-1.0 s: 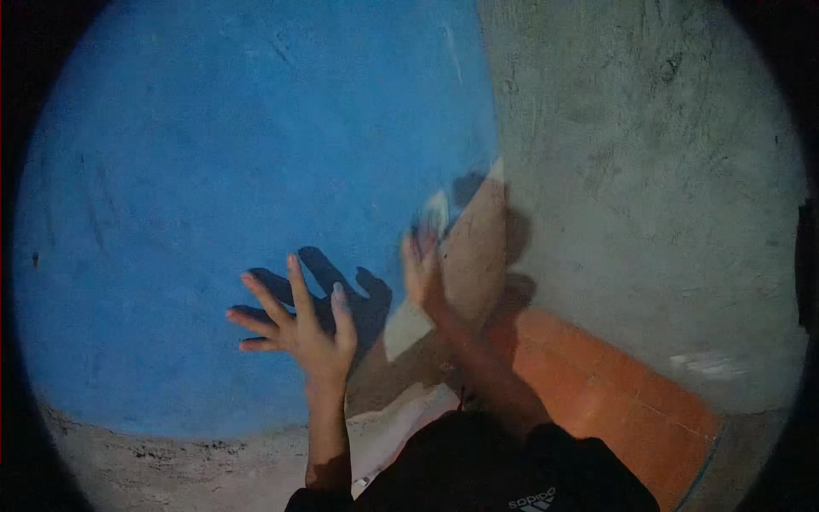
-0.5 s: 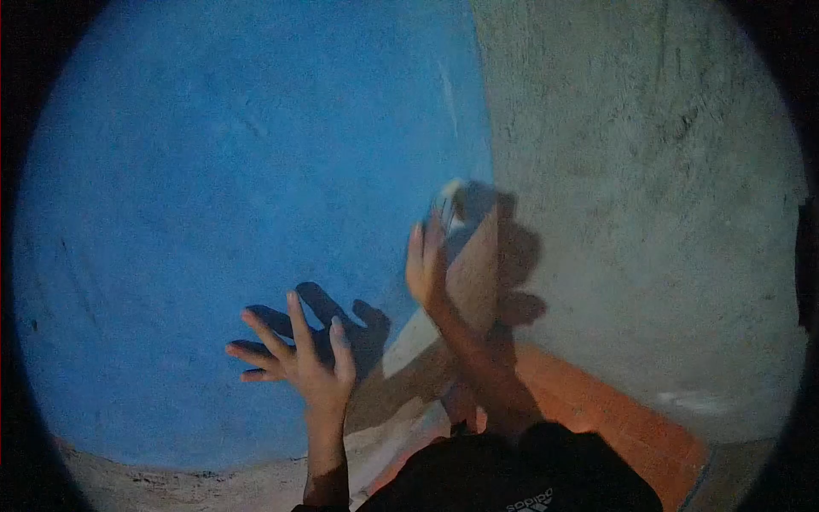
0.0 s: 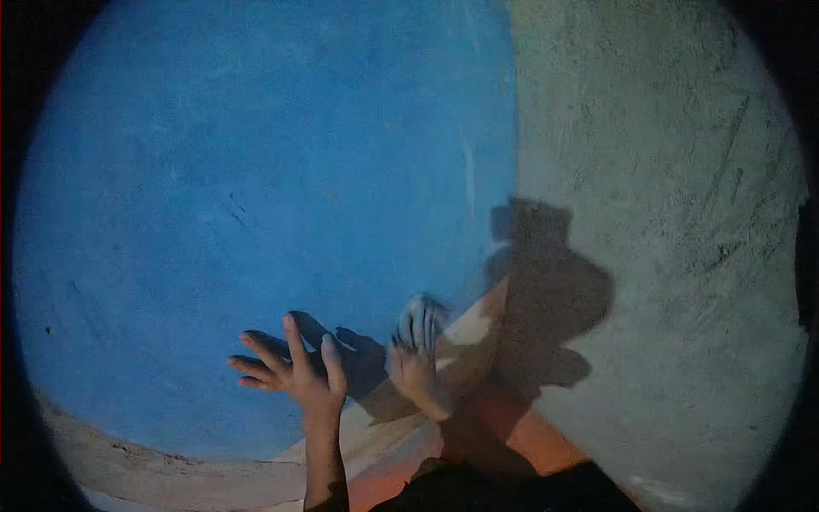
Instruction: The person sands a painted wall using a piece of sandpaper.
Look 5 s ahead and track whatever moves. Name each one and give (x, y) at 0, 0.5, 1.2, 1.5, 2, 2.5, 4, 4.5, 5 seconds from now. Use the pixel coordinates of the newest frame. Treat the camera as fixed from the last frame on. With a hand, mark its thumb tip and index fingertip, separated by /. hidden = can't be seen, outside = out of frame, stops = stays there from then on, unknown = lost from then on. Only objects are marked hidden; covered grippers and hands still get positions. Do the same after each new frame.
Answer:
folded sheet of sandpaper: (424, 317) (389, 282) (287, 276) (291, 267) (175, 235) (279, 339) (95, 410) (196, 435) (164, 436)
right hand: (389, 340)/(396, 308) (368, 312)/(376, 272) (348, 294)/(313, 284) (375, 264)/(341, 255) (379, 250)/(349, 229) (369, 245)/(342, 221) (228, 374)/(198, 349) (213, 387)/(185, 364) (209, 390)/(184, 371)

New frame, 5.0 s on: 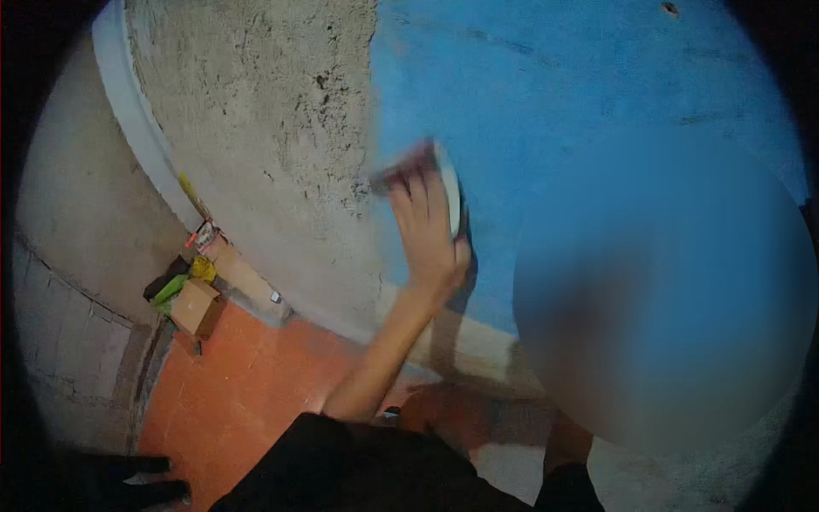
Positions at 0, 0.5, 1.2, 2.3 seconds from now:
folded sheet of sandpaper: (421, 179) (423, 257) (422, 226) (528, 251)
left hand: (466, 229)/(433, 174) (451, 278)/(418, 240) (434, 268)/(433, 214) (522, 285)/(548, 239)
right hand: (605, 262)/(624, 232) (612, 283)/(620, 254) (541, 255)/(572, 230) (617, 273)/(643, 253)

